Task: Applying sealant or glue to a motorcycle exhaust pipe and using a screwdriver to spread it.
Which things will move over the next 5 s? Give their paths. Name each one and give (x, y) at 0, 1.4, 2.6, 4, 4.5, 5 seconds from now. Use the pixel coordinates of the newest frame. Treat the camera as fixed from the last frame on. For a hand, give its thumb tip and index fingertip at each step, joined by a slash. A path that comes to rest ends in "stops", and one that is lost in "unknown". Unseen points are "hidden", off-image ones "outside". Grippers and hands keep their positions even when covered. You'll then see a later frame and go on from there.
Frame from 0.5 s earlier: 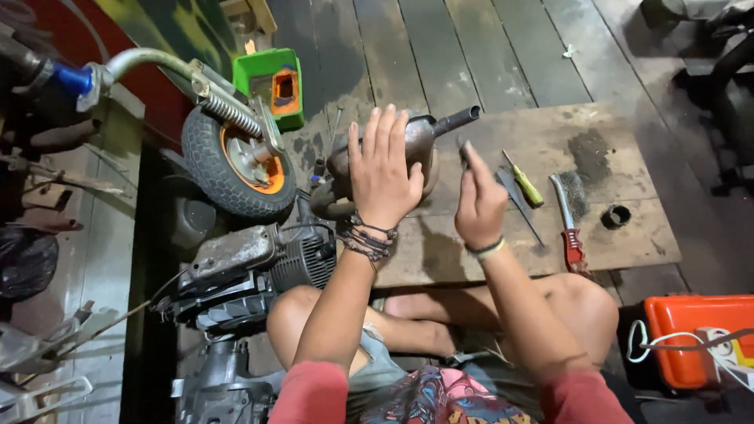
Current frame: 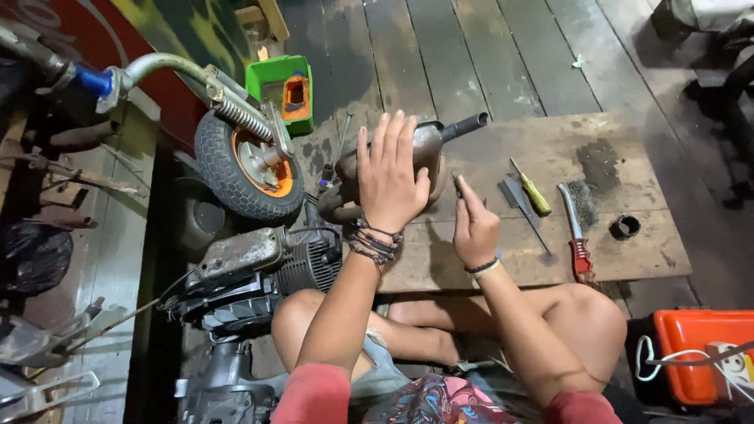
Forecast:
flat metal file: (457, 185) (450, 135) (450, 139) (504, 233) stops
black brush with thin tail handle: (522, 210) (522, 210) (522, 210) (521, 200) (507, 165) (458, 147)
right hand: (464, 201)/(458, 176) (460, 149)/(454, 118) (454, 164)/(454, 132) (531, 225)/(541, 227) (508, 207)/(510, 189) (466, 184)/(466, 154)

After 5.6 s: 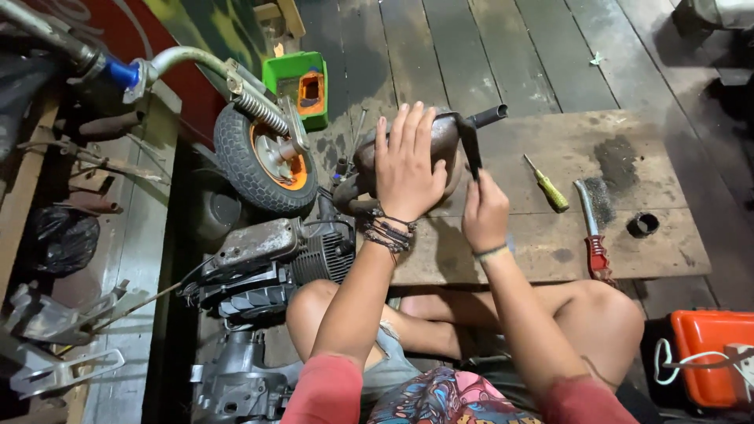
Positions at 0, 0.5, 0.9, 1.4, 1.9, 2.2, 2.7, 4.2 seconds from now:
black brush with thin tail handle: (470, 147) (460, 163) (467, 147) (461, 149) (461, 146) (478, 160) (476, 175) (465, 171)
right hand: (472, 183)/(468, 168) (464, 199)/(467, 166) (465, 180)/(460, 167) (461, 174)/(457, 173) (463, 170)/(457, 172) (476, 185)/(466, 185) (479, 201)/(471, 207) (469, 190)/(459, 207)

